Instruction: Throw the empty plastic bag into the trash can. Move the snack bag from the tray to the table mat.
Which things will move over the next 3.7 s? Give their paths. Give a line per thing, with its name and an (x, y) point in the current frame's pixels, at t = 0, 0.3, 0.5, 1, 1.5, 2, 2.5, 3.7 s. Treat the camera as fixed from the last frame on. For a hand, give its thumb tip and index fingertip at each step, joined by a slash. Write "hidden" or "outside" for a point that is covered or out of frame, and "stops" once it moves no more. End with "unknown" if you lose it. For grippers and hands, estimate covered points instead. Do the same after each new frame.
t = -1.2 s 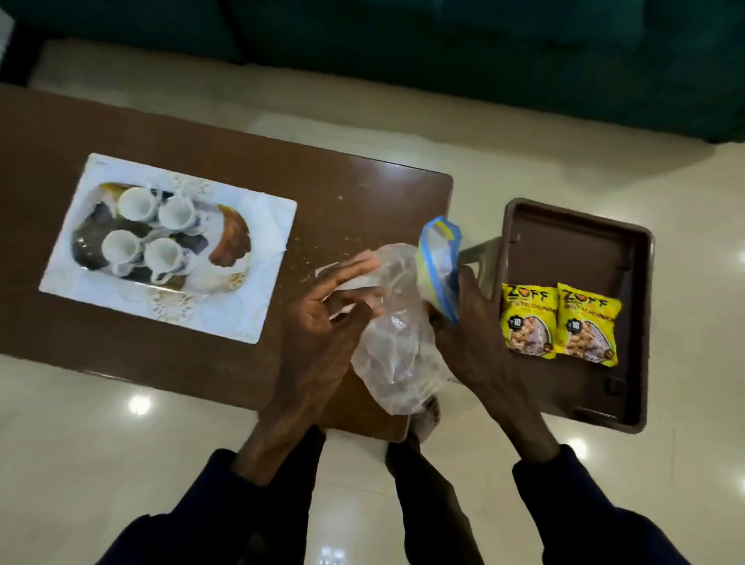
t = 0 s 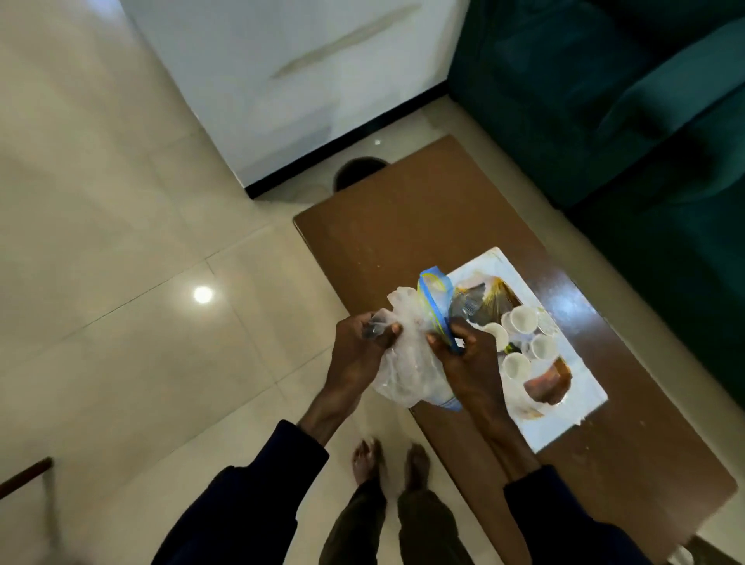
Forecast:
clear plastic bag with blue zip: (417, 340) (371, 270) (359, 228) (345, 160) (361, 144) (353, 160) (353, 160) hidden
left hand: (398, 329)/(398, 329) (335, 240)/(346, 250) (331, 202)/(339, 185) (322, 119)/(325, 116) (314, 110)/(315, 104) (302, 113)/(304, 110) (316, 68)/(317, 69) (625, 282)/(619, 283)
right hand: (431, 337)/(432, 331) (371, 269)/(368, 247) (368, 222)/(356, 204) (328, 133)/(343, 122) (357, 123)/(371, 113) (350, 116)/(350, 117) (351, 85)/(348, 84) (648, 341)/(641, 327)

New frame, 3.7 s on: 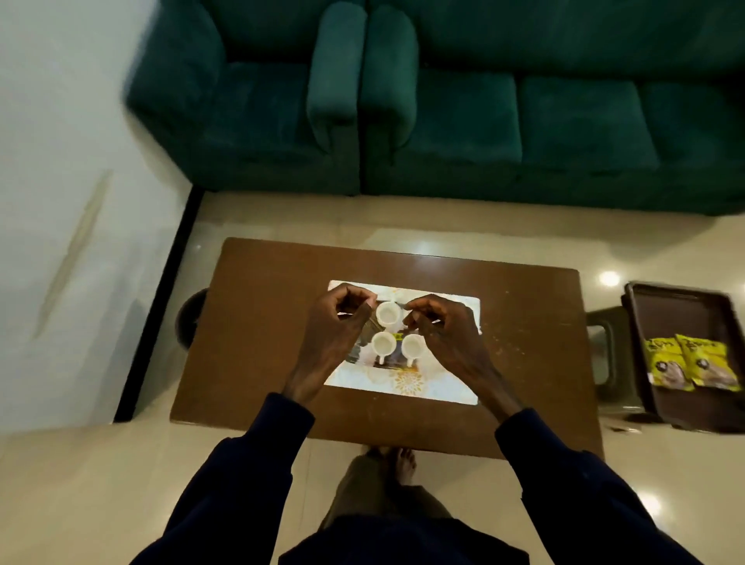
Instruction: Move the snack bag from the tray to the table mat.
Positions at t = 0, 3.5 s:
yellow Zoff snack bag: (666, 362) (733, 333)
yellow Zoff snack bag: (709, 362) outside
left hand: (372, 300)/(372, 301) (681, 344)/(667, 327)
right hand: (418, 313)/(409, 307) (712, 344)/(727, 346)

